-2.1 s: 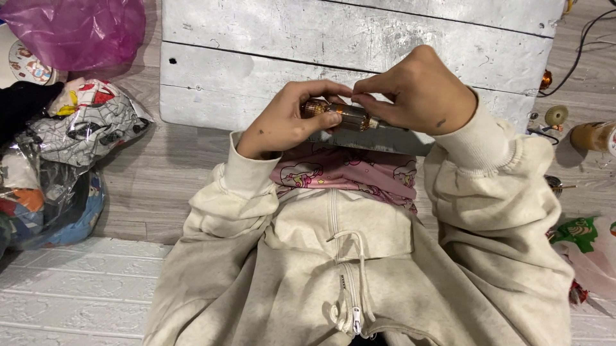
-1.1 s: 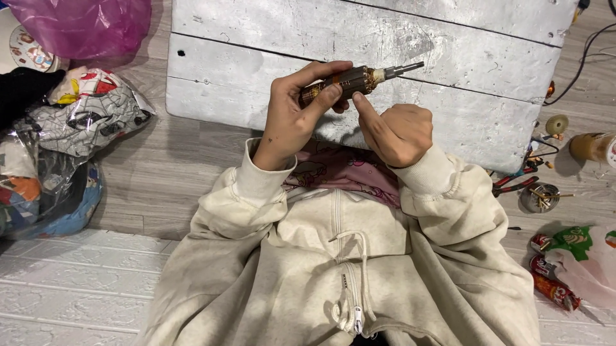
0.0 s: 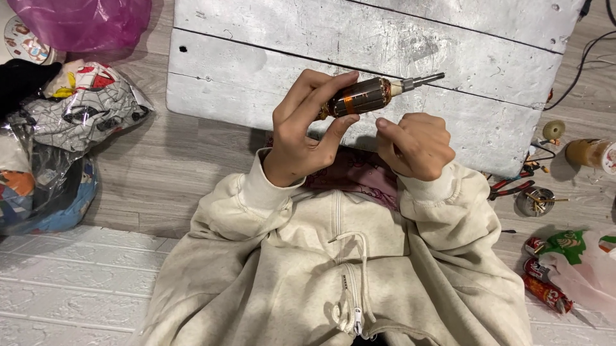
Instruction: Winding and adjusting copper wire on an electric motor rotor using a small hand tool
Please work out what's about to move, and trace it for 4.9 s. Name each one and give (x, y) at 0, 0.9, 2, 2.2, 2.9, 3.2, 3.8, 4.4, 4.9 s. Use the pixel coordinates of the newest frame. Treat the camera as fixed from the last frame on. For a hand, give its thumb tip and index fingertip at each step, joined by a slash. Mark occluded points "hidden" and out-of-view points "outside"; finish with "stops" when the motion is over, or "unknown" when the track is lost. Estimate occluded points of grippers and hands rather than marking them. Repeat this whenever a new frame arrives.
copper-wound motor rotor: (368, 95) (366, 85) (365, 72) (363, 67) (358, 89) (355, 76) (356, 68) (372, 102) (378, 107)
left hand: (359, 115)/(354, 76) (347, 96)/(360, 67) (338, 61)/(342, 72) (349, 76)/(343, 67) (363, 111)/(338, 84) (357, 97)/(333, 74) (349, 80)/(335, 71) (369, 119)/(355, 98) (371, 125)/(358, 108)
right hand: (384, 121)/(379, 123) (383, 109)/(372, 107) (379, 95)/(370, 84) (379, 93)/(371, 81) (394, 117)/(394, 111) (395, 97)/(432, 64) (375, 90)/(371, 87) (387, 117)/(385, 82) (385, 125)/(380, 91)

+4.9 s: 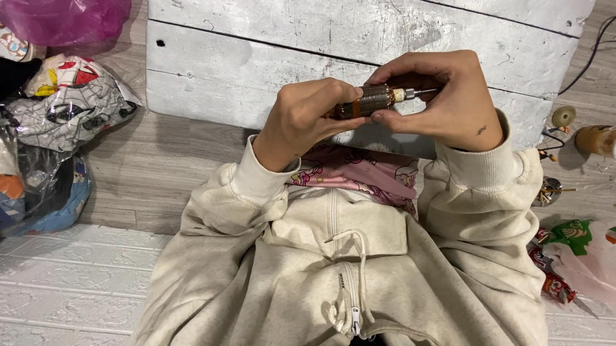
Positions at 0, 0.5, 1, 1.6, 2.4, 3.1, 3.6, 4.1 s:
copper-wound motor rotor: (373, 100) (375, 100) (376, 103) (377, 103) (375, 108) (374, 98) (415, 59) (424, 58)
left hand: (366, 118)/(351, 101) (366, 123)/(356, 100) (363, 122)/(351, 98) (368, 117)/(353, 105) (370, 123)/(347, 96) (372, 116)/(355, 82) (394, 83)/(386, 40) (390, 54)/(386, 38)
right hand: (381, 119)/(375, 82) (371, 118)/(369, 84) (371, 124)/(364, 90) (364, 121)/(371, 85) (372, 125)/(366, 101) (360, 117)/(365, 77) (388, 84)/(407, 44) (393, 68)/(416, 33)

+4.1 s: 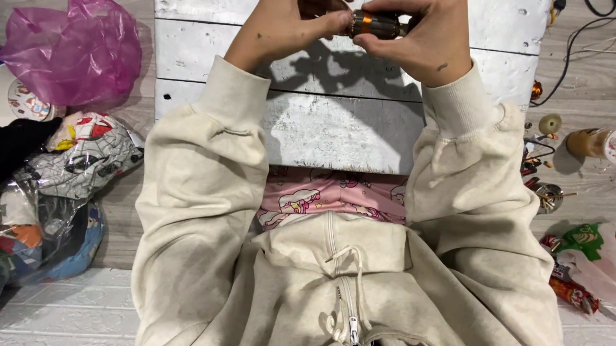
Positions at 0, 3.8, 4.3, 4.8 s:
copper-wound motor rotor: (379, 25) hidden hidden (374, 54)
left hand: (348, 22)/(346, 15) (320, 4)/(307, 17) (337, 7)/(355, 11) (359, 60)/(364, 39)
right hand: (356, 40)/(367, 3) outside/(384, 30) unknown

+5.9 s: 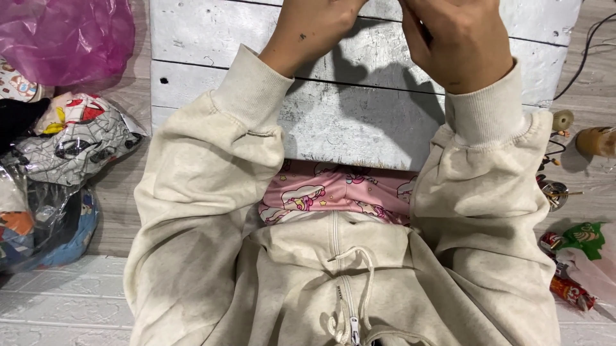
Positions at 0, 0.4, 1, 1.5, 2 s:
left hand: outside/(353, 25) outside/(336, 15) outside outside outside
right hand: (408, 1)/(403, 0) (403, 4)/outside outside outside outside/(421, 3)

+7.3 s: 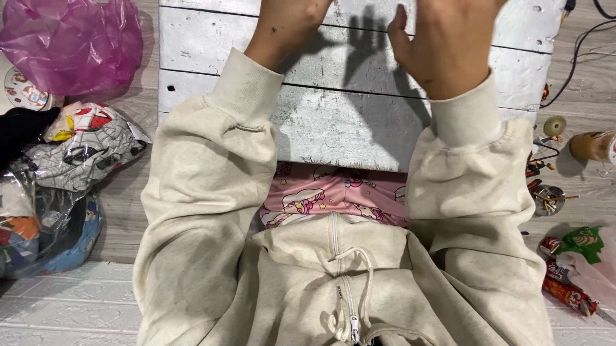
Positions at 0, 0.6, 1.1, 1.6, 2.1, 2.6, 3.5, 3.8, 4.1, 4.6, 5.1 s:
copper-wound motor rotor: hidden hidden hidden (389, 42) (360, 8) (361, 30) (363, 71) (352, 50) (333, 23) (314, 12) (329, 74)

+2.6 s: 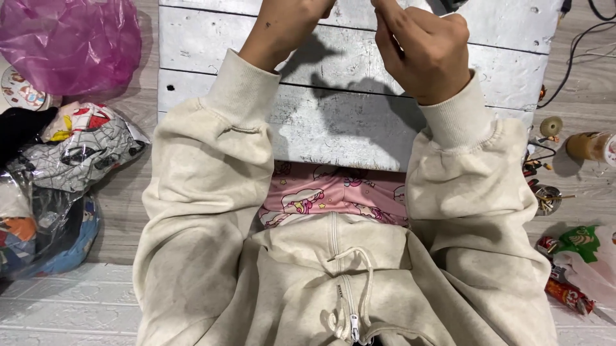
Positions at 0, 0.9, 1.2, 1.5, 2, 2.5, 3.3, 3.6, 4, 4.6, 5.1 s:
copper-wound motor rotor: (360, 29) (362, 70) (350, 49) (331, 21) (312, 10) (327, 73) (323, 50) (322, 44) (328, 45) (331, 53) (334, 65)
left hand: outside/(341, 18) (348, 75)/(352, 61) (338, 58)/(338, 42) (326, 42)/(325, 11) (308, 31)/(303, 6) (319, 86)/(331, 64) (323, 66)/(322, 34) (319, 61)/(320, 31) (312, 57)/(330, 43) (315, 65)/(329, 46) (321, 75)/(337, 59)
right hand: (383, 7)/outside (381, 38)/(377, 30) (369, 39)/(361, 37) (358, 46)/(344, 25) (347, 44)/(335, 34) (347, 57)/(344, 49) (348, 62)/(337, 52) (346, 63)/(338, 50) (351, 62)/(345, 57) (346, 66)/(360, 41) (346, 79)/(373, 6)

